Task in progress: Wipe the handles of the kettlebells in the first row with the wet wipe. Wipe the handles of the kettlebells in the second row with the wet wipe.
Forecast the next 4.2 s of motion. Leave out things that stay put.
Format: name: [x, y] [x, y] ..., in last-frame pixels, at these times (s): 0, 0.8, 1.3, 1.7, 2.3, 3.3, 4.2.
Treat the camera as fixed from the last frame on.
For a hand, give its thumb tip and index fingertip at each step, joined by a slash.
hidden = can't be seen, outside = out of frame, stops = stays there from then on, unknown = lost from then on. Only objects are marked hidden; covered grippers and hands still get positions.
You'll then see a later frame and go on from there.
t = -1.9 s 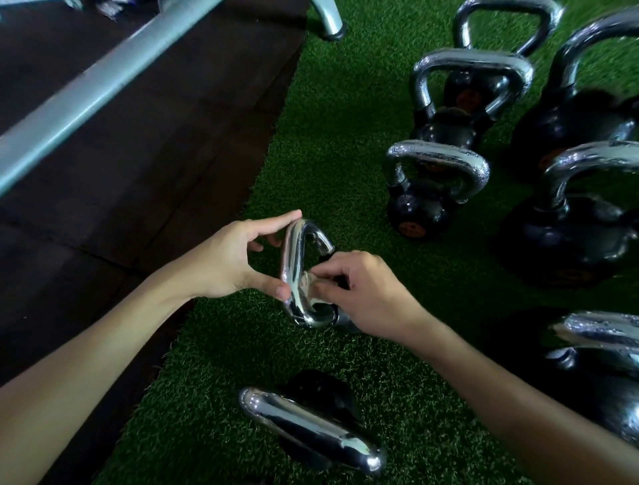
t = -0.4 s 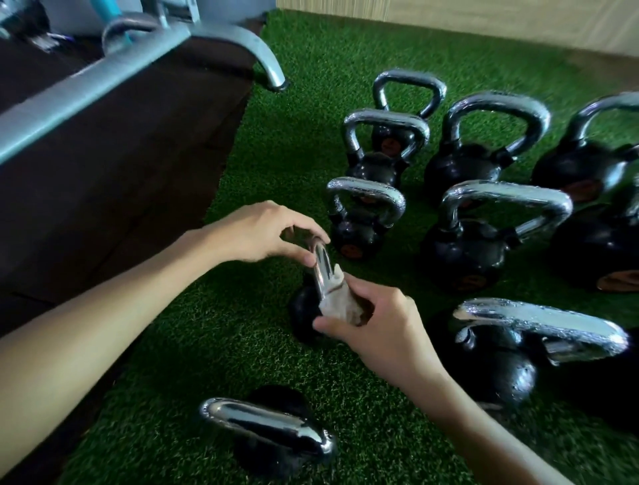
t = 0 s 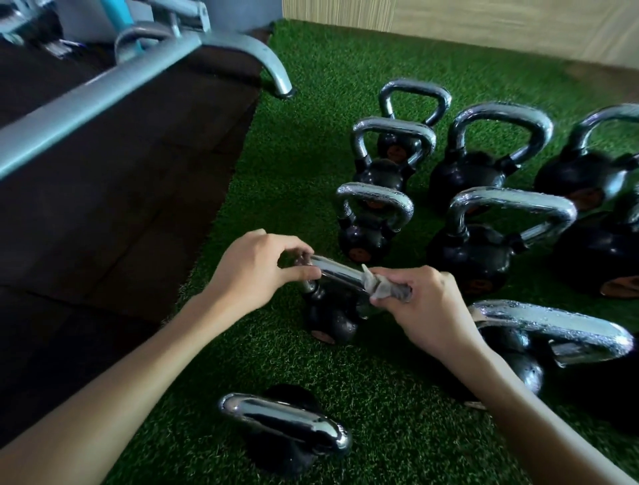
white wet wipe: [382, 287] [429, 177] [377, 184] [367, 192] [377, 184] [382, 183] [384, 210]
small black kettlebell with chrome handle: [368, 225] [389, 215] [370, 213] [364, 216] [368, 214] [364, 213] [353, 213]
left hand: [322, 272]/[314, 252] [361, 189]/[363, 171] [355, 195]/[358, 185] [354, 195]/[356, 184] [359, 195]/[356, 182] [346, 193]/[347, 180] [330, 190]/[329, 181]
right hand: [375, 299]/[364, 284] [416, 192]/[431, 165] [376, 186]/[368, 180] [375, 193]/[375, 196] [391, 189]/[381, 183] [384, 184]/[381, 183] [379, 208]/[384, 205]

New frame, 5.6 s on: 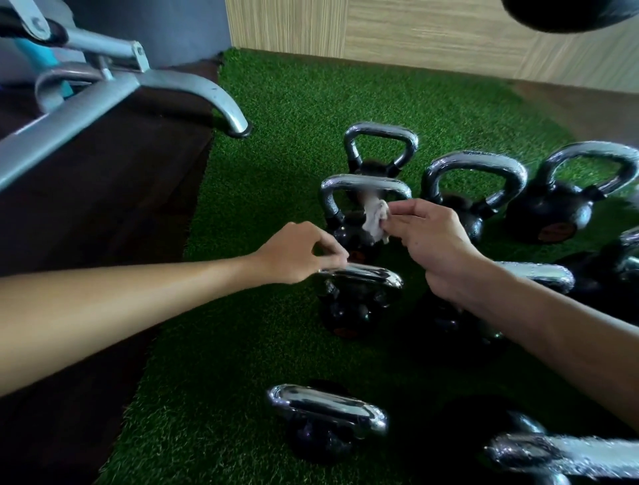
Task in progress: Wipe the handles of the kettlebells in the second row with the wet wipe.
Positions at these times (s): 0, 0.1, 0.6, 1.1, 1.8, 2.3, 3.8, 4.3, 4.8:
white wet wipe: [375, 219] [371, 218] [338, 259] [328, 265] [323, 289] [327, 281] [345, 262] [312, 266] [294, 271]
small black kettlebell with chrome handle: [354, 299] [356, 299] [354, 301] [353, 301] [350, 298] [352, 298] [341, 300] [324, 297] [316, 299]
left hand: [349, 258]/[348, 256] [352, 213]/[358, 233] [347, 264]/[348, 253] [328, 266]/[329, 264] [316, 287]/[316, 286] [328, 275]/[322, 281] [349, 297]/[325, 239] [305, 295]/[298, 241] [298, 294]/[292, 243]
right hand: [380, 218]/[382, 213] [375, 221]/[378, 213] [376, 277]/[373, 254] [381, 279]/[379, 276] [383, 274]/[387, 277] [380, 274]/[377, 270] [357, 261]/[353, 260] [316, 267]/[315, 262] [298, 271]/[294, 259]

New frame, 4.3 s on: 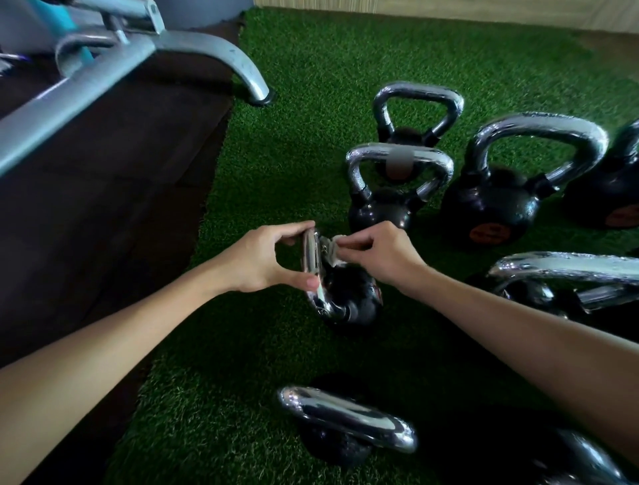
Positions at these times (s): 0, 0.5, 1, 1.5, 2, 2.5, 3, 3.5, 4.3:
white wet wipe: [332, 249] [312, 254] [337, 312] [346, 298] [336, 299] [327, 285] [325, 252] [356, 244] [409, 288]
small black kettlebell with chrome handle: [344, 286] [337, 288] [334, 280] [338, 286] [341, 288] [343, 292] [342, 286] [352, 292] [366, 290]
left hand: [322, 284]/[317, 220] [314, 283]/[311, 222] [318, 283]/[311, 222] [320, 286]/[313, 222] [320, 291]/[318, 224] [319, 294]/[319, 223] [320, 292]/[316, 223] [345, 297]/[336, 221] [368, 259]/[371, 224]
right hand: [336, 251]/[336, 244] [316, 254]/[312, 241] [338, 314]/[333, 301] [346, 299]/[344, 287] [336, 301]/[323, 295] [326, 292]/[321, 280] [326, 250]/[325, 242] [360, 244]/[358, 240] [382, 312]/[385, 286]

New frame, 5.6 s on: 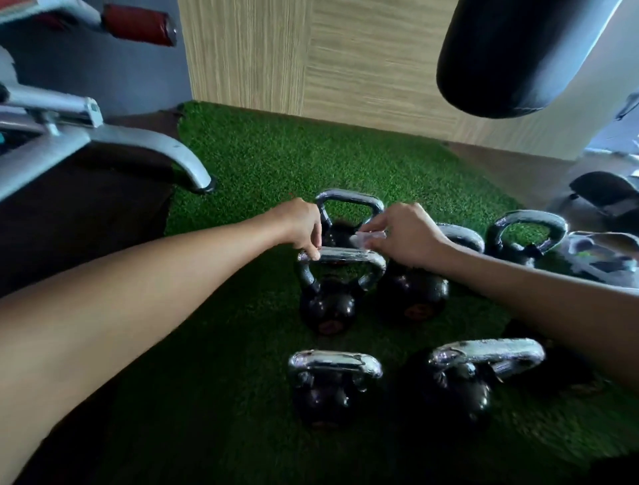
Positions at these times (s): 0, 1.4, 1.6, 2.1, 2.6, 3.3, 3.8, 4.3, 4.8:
white wet wipe: [363, 239] [386, 263] [388, 268] [387, 280] [343, 216] [308, 244] [291, 255] [296, 276] [317, 252]
black kettlebell with chrome handle: [332, 292] [347, 289] [346, 291] [347, 293] [356, 294] [344, 291] [343, 291] [344, 291] [351, 290]
left hand: [320, 259]/[318, 245] [318, 257]/[321, 250] [318, 259]/[321, 250] [321, 257]/[320, 250] [344, 217]/[335, 227] [318, 247]/[306, 240] [294, 266]/[285, 258] [303, 280]/[293, 278] [322, 254]/[310, 255]
right hand: [355, 236]/[359, 233] [387, 267]/[389, 264] [389, 272]/[392, 269] [386, 282]/[389, 281] [348, 228]/[353, 215] [361, 260]/[358, 250] [360, 261]/[358, 251] [374, 266]/[377, 268] [372, 286]/[389, 296]

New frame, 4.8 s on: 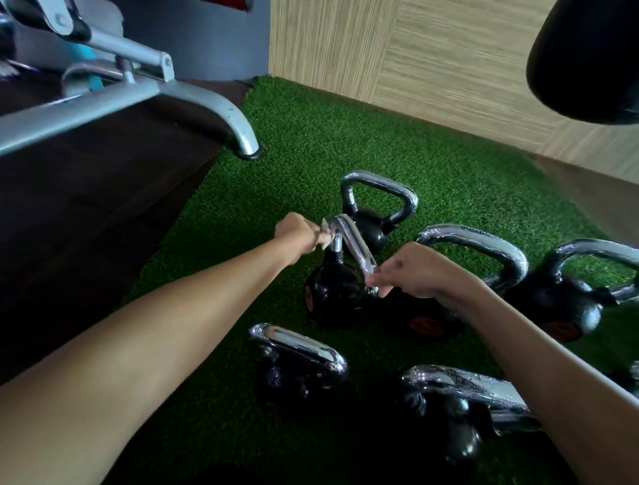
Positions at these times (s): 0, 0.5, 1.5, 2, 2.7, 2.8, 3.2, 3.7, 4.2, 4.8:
white wet wipe: [326, 232] [329, 227] [357, 285] [342, 266] [393, 227] [402, 227] [382, 238] [329, 246] [308, 216] [298, 242]
black kettlebell with chrome handle: [337, 275] [340, 280] [349, 279] [346, 280] [349, 279] [350, 279] [346, 277] [331, 275] [325, 274] [319, 278]
left hand: [331, 235]/[319, 234] [337, 231]/[332, 232] [358, 295]/[353, 285] [350, 275]/[334, 268] [372, 247]/[344, 209] [389, 263]/[346, 212] [365, 260]/[332, 207] [313, 263]/[307, 212] [302, 265]/[297, 214] [301, 267]/[291, 213]
right hand: [365, 277]/[383, 294] [365, 280]/[376, 293] [367, 277]/[378, 293] [364, 282]/[384, 276] [399, 227]/[406, 219] [404, 229]/[412, 221] [384, 241]/[391, 236] [326, 238]/[333, 240] [308, 220]/[309, 221] [299, 245]/[301, 240]

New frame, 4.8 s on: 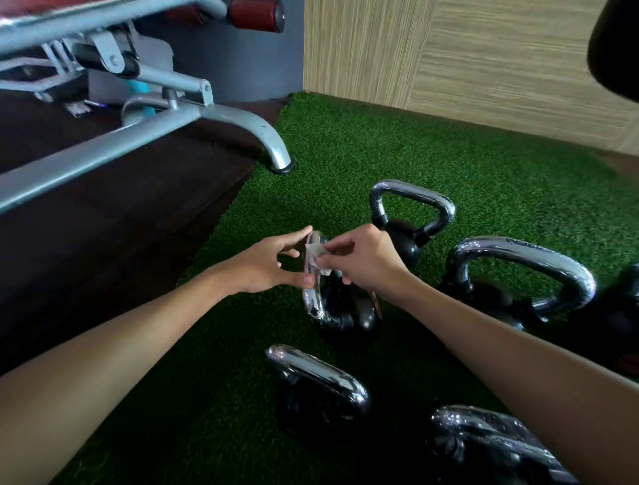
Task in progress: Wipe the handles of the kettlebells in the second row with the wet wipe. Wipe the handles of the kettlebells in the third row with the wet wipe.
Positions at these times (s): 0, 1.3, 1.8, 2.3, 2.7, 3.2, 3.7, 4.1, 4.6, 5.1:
white wet wipe: [318, 258] [329, 313] [316, 286] [313, 271] [319, 254] [344, 254] [405, 273] [412, 278] [423, 260] [455, 176]
black kettlebell with chrome handle: [339, 297] [337, 296] [336, 299] [334, 299] [333, 298] [345, 298] [367, 292] [366, 290] [367, 289] [364, 293]
left hand: [320, 285]/[313, 227] [310, 289]/[311, 228] [307, 293]/[307, 229] [302, 296]/[303, 230] [304, 293]/[304, 231] [324, 288]/[330, 223] [378, 258]/[391, 235] [372, 255]/[369, 229] [362, 253]/[348, 238] [395, 193]/[394, 177]
right hand: [318, 261]/[321, 256] [332, 315]/[325, 309] [319, 299]/[315, 294] [304, 279]/[308, 273] [320, 256]/[321, 258] [341, 259]/[348, 257] [398, 276]/[401, 287] [392, 295]/[399, 272] [415, 277]/[415, 256] [446, 184]/[455, 178]

